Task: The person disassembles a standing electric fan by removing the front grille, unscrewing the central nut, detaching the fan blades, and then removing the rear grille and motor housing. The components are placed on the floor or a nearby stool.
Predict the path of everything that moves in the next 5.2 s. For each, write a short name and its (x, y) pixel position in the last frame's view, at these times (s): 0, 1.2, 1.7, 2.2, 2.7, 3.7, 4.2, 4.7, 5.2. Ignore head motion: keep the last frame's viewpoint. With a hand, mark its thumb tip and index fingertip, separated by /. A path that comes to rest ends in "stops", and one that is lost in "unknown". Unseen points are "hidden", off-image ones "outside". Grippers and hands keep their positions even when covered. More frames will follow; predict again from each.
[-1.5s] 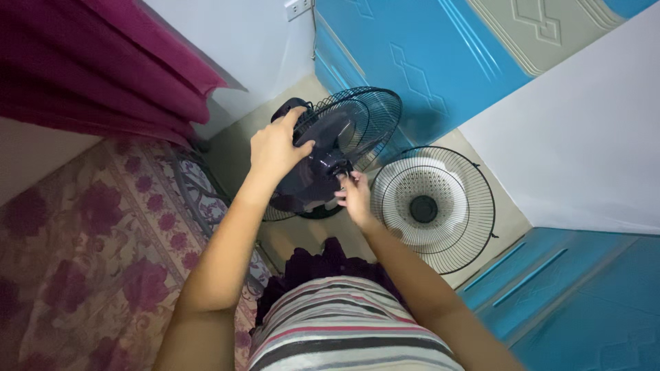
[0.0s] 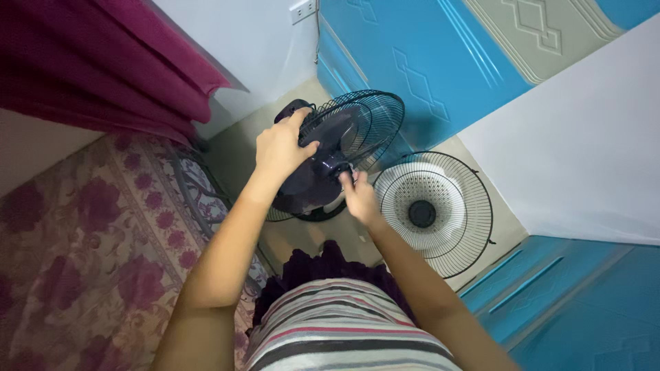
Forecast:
small black blade cap: (345, 172) (345, 175) (346, 174) (345, 176) (350, 186) (419, 231) (440, 234) (439, 223) (448, 235)
left hand: (316, 147)/(307, 109) (319, 148)/(310, 110) (317, 145)/(304, 103) (316, 152)/(315, 122) (307, 152)/(313, 126) (403, 244)/(407, 219) (418, 252)/(423, 227) (401, 270)/(402, 254) (394, 283)/(397, 265)
right hand: (346, 176)/(353, 177) (352, 175)/(347, 179) (331, 183)/(352, 173) (351, 172)/(336, 189) (354, 192)/(345, 187) (416, 232)/(408, 224) (425, 244)/(430, 239) (426, 236)/(436, 225) (423, 257)/(429, 245)

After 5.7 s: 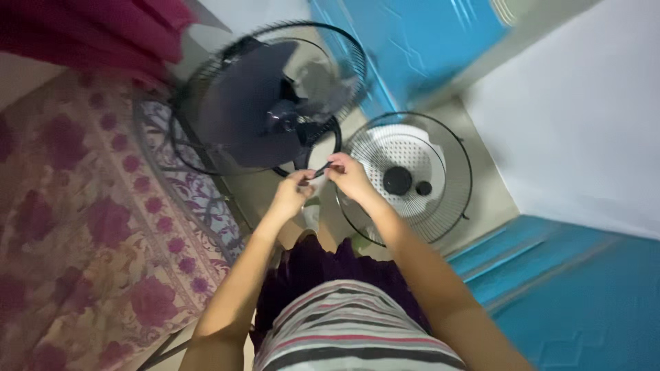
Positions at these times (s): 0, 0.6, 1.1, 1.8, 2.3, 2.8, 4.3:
dark three-blade fan propeller: (273, 113) (273, 113) (284, 127) (283, 128) (285, 132) (293, 133) (388, 225)
black wire rear grille with open hub: (268, 98) (268, 98) (286, 111) (289, 107) (292, 111) (296, 107) (277, 132)
left hand: (313, 187)/(312, 174) (268, 170)/(272, 157) (244, 85)/(254, 51) (237, 83)/(257, 45) (245, 89)/(260, 54) (238, 88)/(242, 81) (340, 281)/(367, 244)
right hand: (327, 172)/(329, 159) (301, 113)/(295, 132) (297, 113)/(289, 124) (274, 142)/(302, 113) (289, 165)/(294, 141) (278, 147)/(319, 118) (368, 239)/(395, 194)

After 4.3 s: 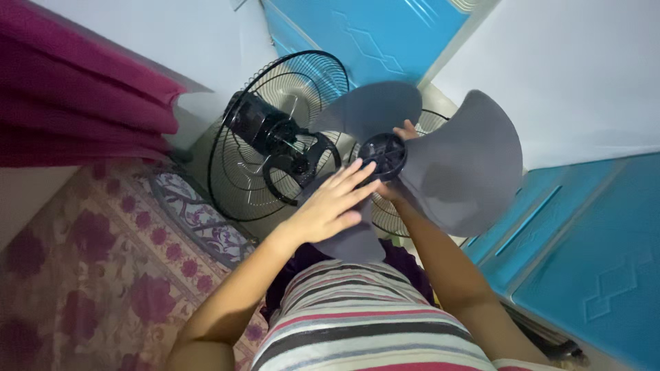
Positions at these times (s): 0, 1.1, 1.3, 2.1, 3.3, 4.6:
dark three-blade fan propeller: (385, 157) (432, 175) (428, 177) (424, 173) (425, 177) (415, 169)
left hand: (359, 218)/(374, 183) (377, 189)/(376, 182) (375, 196)/(376, 192) (375, 197)/(367, 190) (396, 197)/(377, 186) (309, 160)/(308, 154)
right hand: (374, 181)/(386, 139) (486, 186)/(500, 181) (469, 193)/(485, 184) (467, 182)/(479, 177) (464, 186)/(481, 179) (324, 147)/(321, 154)

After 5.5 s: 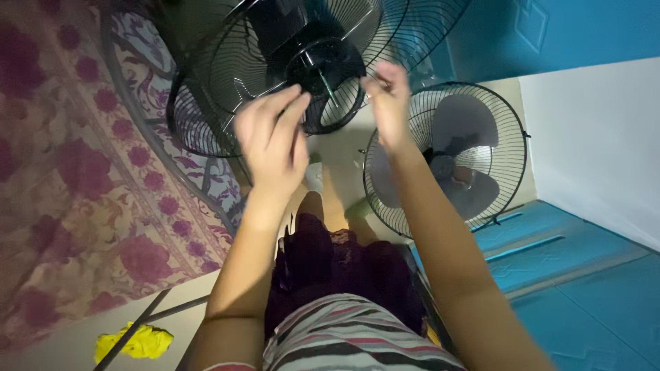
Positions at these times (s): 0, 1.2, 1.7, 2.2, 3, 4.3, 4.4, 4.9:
black grille lock nut: (319, 68) (296, 82) (291, 81) (294, 81) (298, 87) (308, 72) stops
left hand: (297, 124)/(303, 103) (193, 133)/(183, 106) (187, 136)/(177, 109) (194, 137)/(185, 109) (198, 131)/(191, 106) (202, 134)/(194, 109) (203, 135)/(195, 110) (210, 139)/(201, 116)
right hand: (367, 81)/(374, 66) (297, 100)/(328, 81) (307, 74)/(309, 94) (306, 99)/(313, 66) (321, 95)/(327, 84) (369, 74)/(367, 57) (357, 79)/(354, 65) (326, 72)/(325, 72)

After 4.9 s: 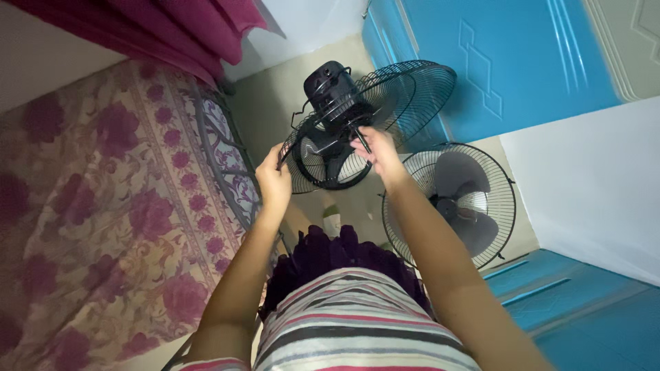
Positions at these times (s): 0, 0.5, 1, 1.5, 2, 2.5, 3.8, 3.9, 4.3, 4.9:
black wire rear grille with open hub: (363, 122) (363, 123) (365, 123) (366, 125) (369, 132) (369, 165) stops
black grille lock nut: (354, 125) (354, 126) (358, 128) (364, 136) (391, 184) (451, 241) (425, 229) (426, 225) (430, 226) (441, 234)
left hand: (284, 163)/(284, 144) (283, 163)/(283, 145) (284, 164)/(284, 146) (286, 165)/(285, 146) (286, 167)/(283, 154) (304, 207)/(272, 200) (388, 289)/(379, 274) (386, 290)/(379, 275) (381, 292)/(377, 279) (341, 239)/(316, 229)
right hand: (364, 128)/(361, 131) (371, 131)/(365, 133) (360, 130)/(363, 130) (360, 151)/(372, 132) (386, 193)/(403, 176) (454, 250)/(474, 239) (436, 234)/(440, 221) (439, 229)/(440, 219) (438, 228)/(441, 212) (437, 184)/(451, 163)

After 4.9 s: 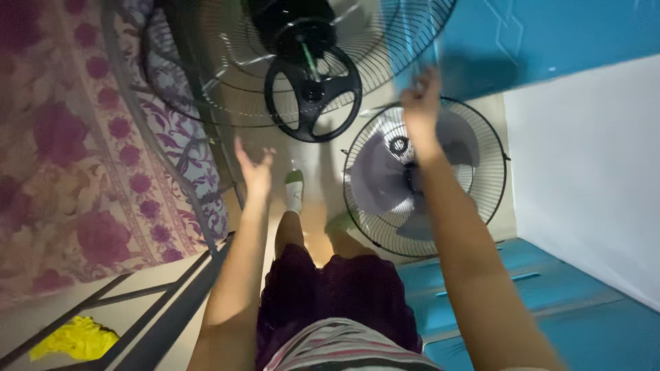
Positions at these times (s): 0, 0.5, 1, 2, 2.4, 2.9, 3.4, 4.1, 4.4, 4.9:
black wire rear grille with open hub: (299, 36) (323, 50) (323, 98) (100, 139) (51, 135) (84, 155) (82, 135) stops
black fan motor on stand: (293, 21) (293, 21) (293, 21) (293, 21) (293, 21) (293, 21) (293, 21) (298, 37) (297, 40) (284, 43)
left hand: (270, 153)/(239, 137) (227, 128)/(222, 112) (210, 162)/(216, 146) (116, 243)/(125, 232) (93, 208)/(101, 199) (106, 201)/(112, 191) (119, 187)/(102, 191) (245, 67)/(262, 62) (245, 60)/(271, 65) (237, 57)/(257, 63)
right hand: (404, 93)/(429, 65) (436, 48)/(435, 40) (439, 111)/(433, 104) (211, 229)/(204, 204) (191, 225)/(189, 210) (187, 216)/(190, 207) (266, 197)/(266, 191) (340, 72)/(332, 59) (335, 67)/(329, 57) (307, 55)/(315, 56)

